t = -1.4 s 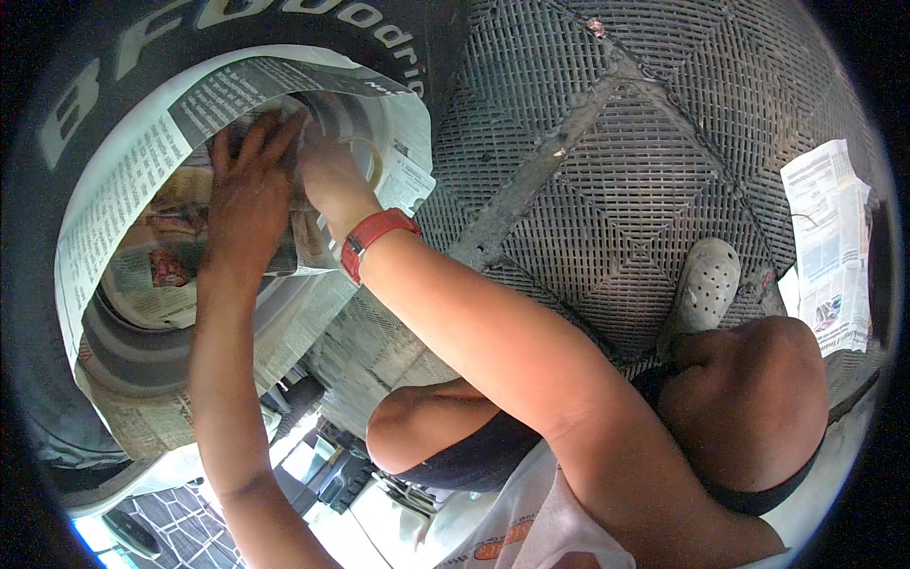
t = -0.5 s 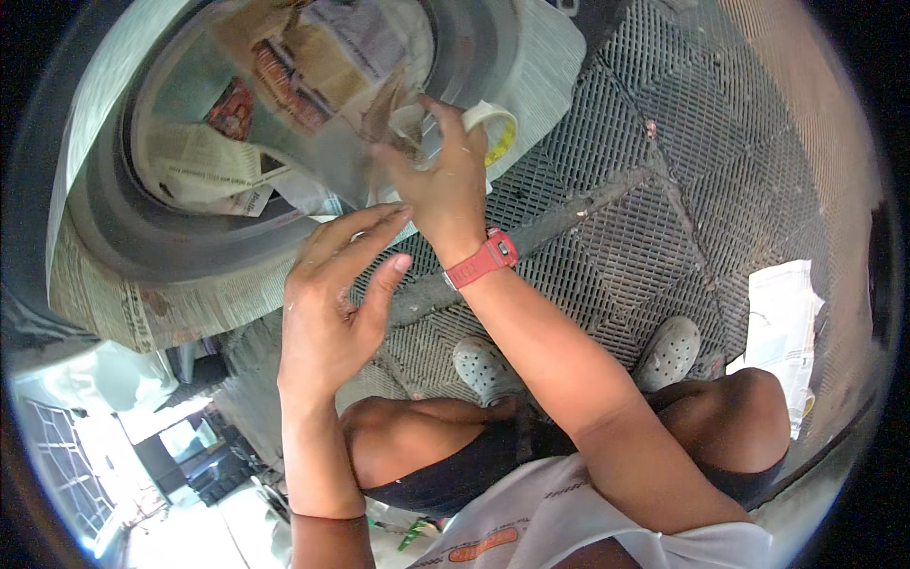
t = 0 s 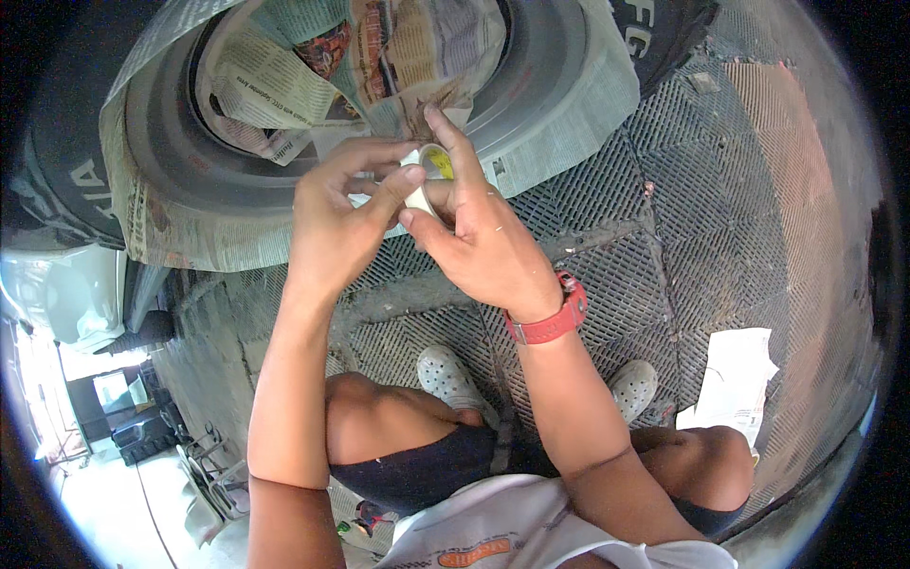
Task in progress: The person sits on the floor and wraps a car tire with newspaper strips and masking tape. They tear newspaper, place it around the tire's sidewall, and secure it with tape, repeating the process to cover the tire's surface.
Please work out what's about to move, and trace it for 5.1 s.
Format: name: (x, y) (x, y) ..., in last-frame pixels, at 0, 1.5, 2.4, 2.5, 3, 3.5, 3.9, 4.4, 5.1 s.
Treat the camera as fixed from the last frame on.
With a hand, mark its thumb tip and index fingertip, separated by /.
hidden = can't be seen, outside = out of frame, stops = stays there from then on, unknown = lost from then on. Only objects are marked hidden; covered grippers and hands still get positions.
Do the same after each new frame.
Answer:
masking tape roll: (429, 178) (502, 130) (495, 137) (493, 143) (503, 152) (536, 158) (526, 111) (519, 96) (496, 88)
newspaper sheet with colour photos: (398, 64) (351, 58) (320, 58) (317, 62) (314, 68) (390, 84) (421, 76) (432, 65) (445, 66)
left hand: (411, 171)/(402, 140) (463, 71)/(473, 46) (429, 67)/(461, 39) (429, 68)/(464, 39) (442, 88)/(463, 55) (342, 207)/(357, 209) (375, 193)/(400, 192) (328, 159)/(334, 151) (333, 160)/(326, 158)
right hand: (416, 211)/(441, 115) (483, 102)/(486, 103) (446, 88)/(452, 67) (441, 98)/(452, 73) (451, 108)/(449, 87) (472, 157)/(489, 123) (496, 159)/(477, 116) (484, 129)/(488, 117) (459, 108)/(465, 87)

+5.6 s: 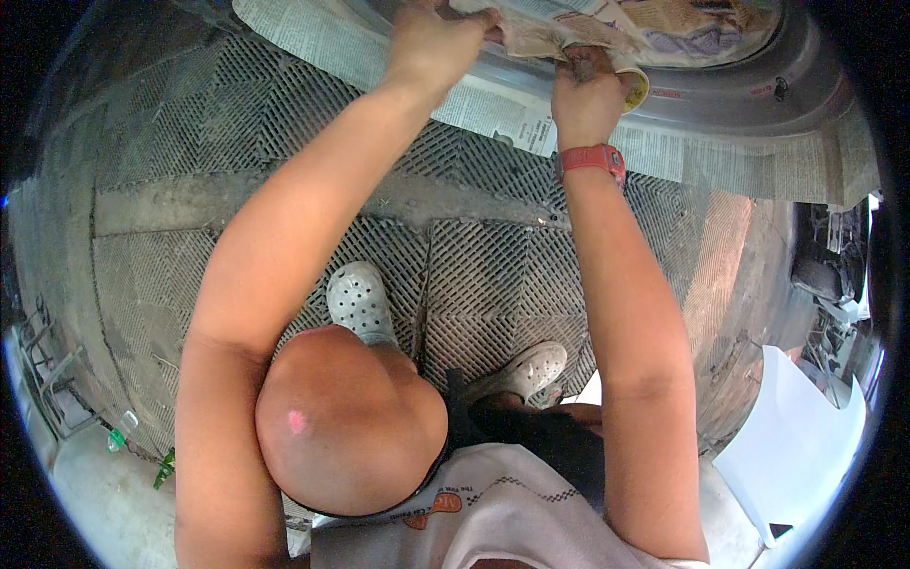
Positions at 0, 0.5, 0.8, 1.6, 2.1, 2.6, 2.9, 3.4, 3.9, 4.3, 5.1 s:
masking tape roll: (631, 88) (615, 83) (584, 86) (562, 133) (556, 104) (561, 100) (564, 86) (572, 92) (598, 114) (559, 112) (643, 88)
newspaper sheet with colour photos: (611, 26) (621, 40) (480, 7) outside outside outside outside outside outside outside (461, 2)
left hand: outside/(480, 1) (512, 28)/(511, 57) (536, 57)/(565, 40) (518, 46)/(551, 44) (507, 43)/(541, 27) (507, 34)/(544, 27) (504, 30)/(534, 23) (527, 64)/(560, 42) (533, 54)/(544, 35) (557, 51)/(544, 41) (553, 47)/(546, 36)
right hand: (562, 64)/(572, 51) (551, 43)/(558, 37) (526, 65)/(537, 39) (555, 85)/(565, 81) (542, 62)/(557, 47) (536, 62)/(562, 50) (532, 56)/(562, 40) (550, 53)/(568, 42) (575, 78)/(592, 70) (546, 117)/(576, 99) (602, 98)/(600, 85)

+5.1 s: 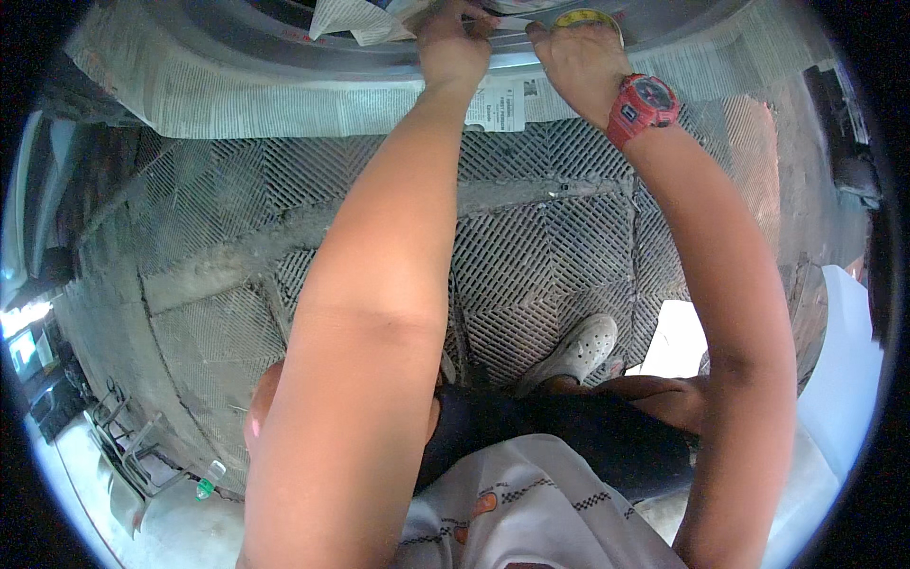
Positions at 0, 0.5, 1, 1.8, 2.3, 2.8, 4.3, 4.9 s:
masking tape roll: (586, 24) (580, 15) (577, 19) (578, 12) (583, 15) (591, 17) (504, 102) (518, 109)
newspaper sheet with colour photos: (384, 17) (380, 23) (378, 22) (379, 26) outside outside outside outside
left hand: (488, 21)/(477, 14) (486, 25)/(481, 20) (485, 20)/(478, 17) (483, 14)/(468, 5) (510, 23)/(496, 16) (527, 22)/(496, 21) (514, 18)/outside (520, 5)/(502, 3)
right hand: (549, 52)/(543, 40) (547, 38)/(550, 29) (553, 48)/(563, 50) (549, 30)/(557, 29) (554, 37)/(547, 19) (559, 37)/(561, 17) (519, 98)/(509, 95) (527, 107)/(514, 108)

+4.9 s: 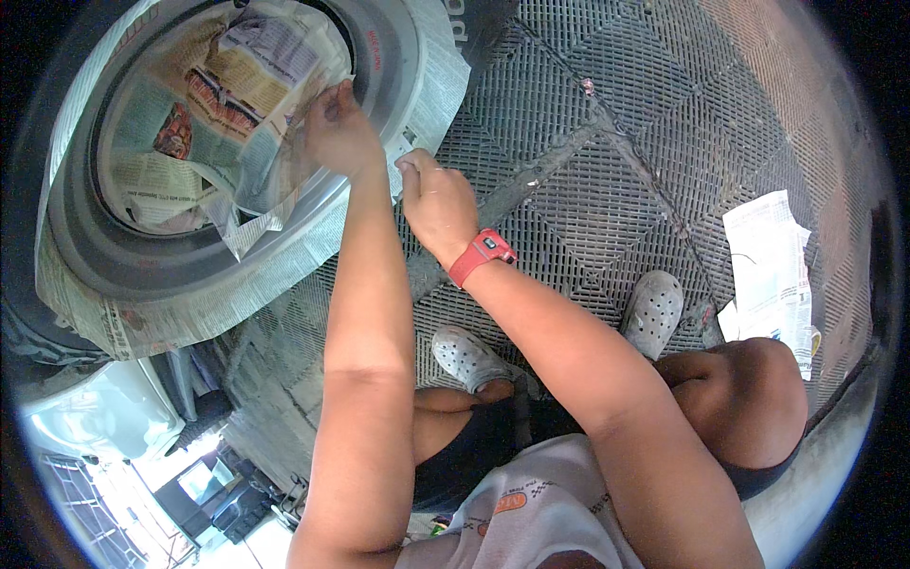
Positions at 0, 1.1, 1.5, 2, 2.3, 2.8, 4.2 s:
masking tape roll: (404, 168) (424, 172) hidden hidden hidden (434, 176) (158, 217)
newspaper sheet with colour photos: (239, 111) (250, 102) (240, 101) (242, 98) (247, 97) (255, 110) (247, 171)
left hand: (346, 83)/(338, 93) (360, 76)/(353, 94) (334, 62)/(342, 68) (326, 65)/(338, 56) (352, 35)/(359, 23) (357, 10)/(378, 10) (278, 205)/(295, 202)
right hand: (405, 163)/(405, 166) (428, 168)/(427, 169) (421, 172)/(419, 171) (414, 175)/(414, 173) (418, 177)/(417, 176) (411, 175)/(411, 166) (232, 229)/(205, 235)

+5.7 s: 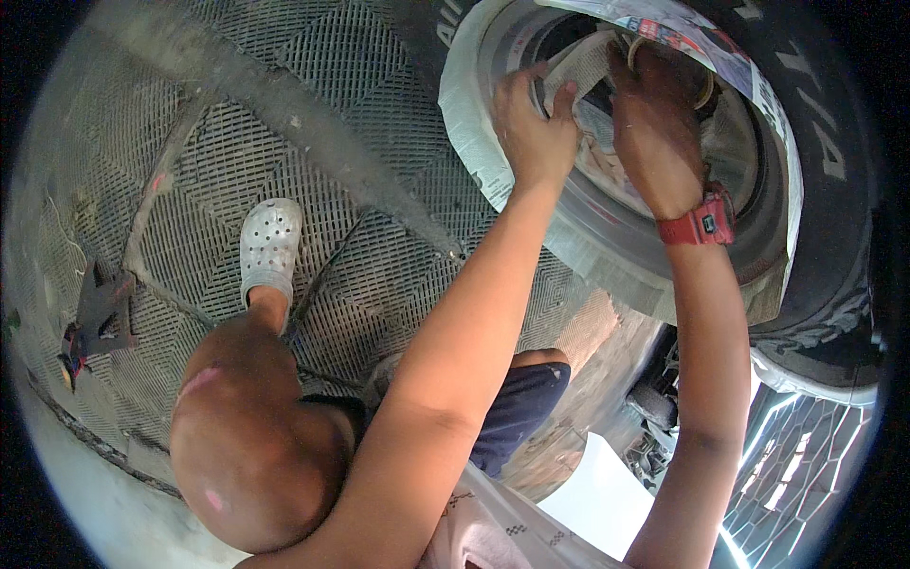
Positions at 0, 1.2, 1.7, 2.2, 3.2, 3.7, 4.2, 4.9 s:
masking tape roll: (674, 71) (678, 78) (705, 90) (619, 161) (613, 191) (648, 96) (674, 66) (669, 65)
newspaper sheet with colour photos: (597, 100) (708, 142) (714, 148) (657, 117) (561, 69) stops
strip of masking tape: hidden hidden hidden hidden (473, 71) (540, 92) (572, 72) (573, 59)
left hand: (565, 85)/(544, 61) (578, 69)/(558, 52) (635, 95)/(598, 35) (562, 66)/(560, 39) (473, 82)/(465, 73) (537, 90)/(518, 83) (553, 72)/(542, 76) (559, 59)/(550, 69)
right hand: (626, 98)/(615, 45) (612, 89)/(616, 48) (612, 77)/(619, 54) (605, 168)/(626, 120) (565, 205)/(574, 180) (561, 100)/(572, 91) (601, 66)/(594, 49) (606, 70)/(592, 30)

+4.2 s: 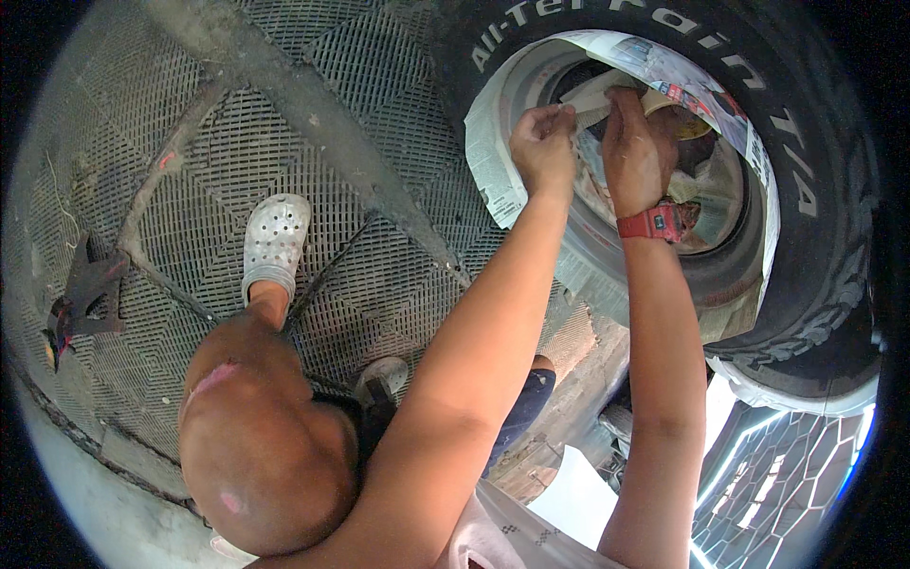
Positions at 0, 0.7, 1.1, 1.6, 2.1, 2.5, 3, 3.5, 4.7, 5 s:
strip of masking tape: (590, 111) (591, 99) (592, 100) (593, 100) (593, 90) (595, 91) (599, 91) hidden hidden hidden
left hand: (573, 109)/(561, 111) (578, 98)/(568, 105) (580, 98)/(565, 101) (582, 98)/(566, 101) (583, 92)/(561, 89) (584, 91)/(564, 89) (587, 90)/(569, 91) (593, 77)/(581, 83) (597, 73)/(586, 84) (588, 68)/(572, 79)
right hand: (617, 109)/(613, 95) (620, 113)/(613, 76) (616, 115)/(615, 79) (623, 126)/(611, 78) (626, 131)/(621, 89) (627, 133)/(624, 81) (628, 131)/(625, 83) (629, 129)/(630, 96) stops

